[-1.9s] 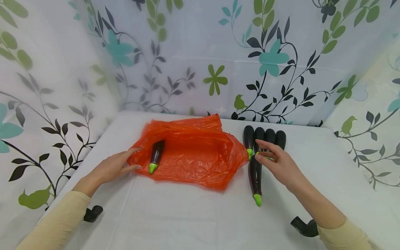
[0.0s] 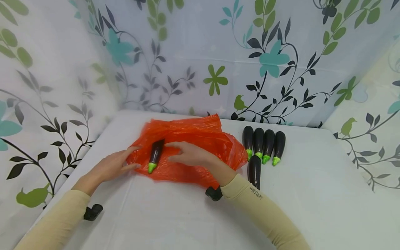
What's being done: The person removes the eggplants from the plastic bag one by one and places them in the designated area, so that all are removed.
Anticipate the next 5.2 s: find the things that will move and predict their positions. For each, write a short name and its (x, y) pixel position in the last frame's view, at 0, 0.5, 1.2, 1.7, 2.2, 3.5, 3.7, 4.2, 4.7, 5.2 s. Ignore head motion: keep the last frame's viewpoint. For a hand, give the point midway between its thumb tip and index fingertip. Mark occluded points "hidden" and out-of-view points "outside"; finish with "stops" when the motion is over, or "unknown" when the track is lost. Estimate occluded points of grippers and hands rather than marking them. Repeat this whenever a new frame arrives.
dark purple eggplant with green stem: (156, 154) (156, 154) (156, 154) (156, 154) (155, 154) (156, 154) (157, 154) (162, 152) (165, 153) (170, 153)
right hand: (163, 153) (157, 153) (153, 152) (151, 153) (150, 155) (149, 157) (150, 156) (155, 152) (159, 152) (164, 152)

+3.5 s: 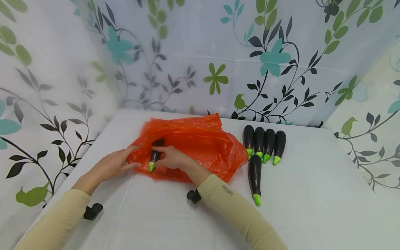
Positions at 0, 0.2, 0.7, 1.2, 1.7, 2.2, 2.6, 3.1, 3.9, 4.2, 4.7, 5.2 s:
dark purple eggplant with green stem: (156, 153) (157, 153) (162, 152) (166, 152) (171, 152) (173, 153) (177, 154) (180, 155) (191, 162) (200, 166) (222, 159) (248, 161)
right hand: (149, 156) (150, 155) (155, 151) (159, 151) (164, 151) (166, 153) (171, 152) (174, 156) (187, 165) (196, 169) (217, 164) (244, 164)

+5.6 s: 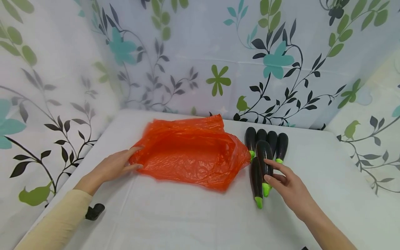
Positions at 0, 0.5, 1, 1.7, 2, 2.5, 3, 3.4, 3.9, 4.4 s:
dark purple eggplant with green stem: (266, 165) (274, 171) (276, 177) (273, 185) stops
right hand: (261, 167) (268, 171) (270, 177) (266, 186) (266, 186) (265, 186) (266, 187) (267, 187) (269, 184) (269, 180)

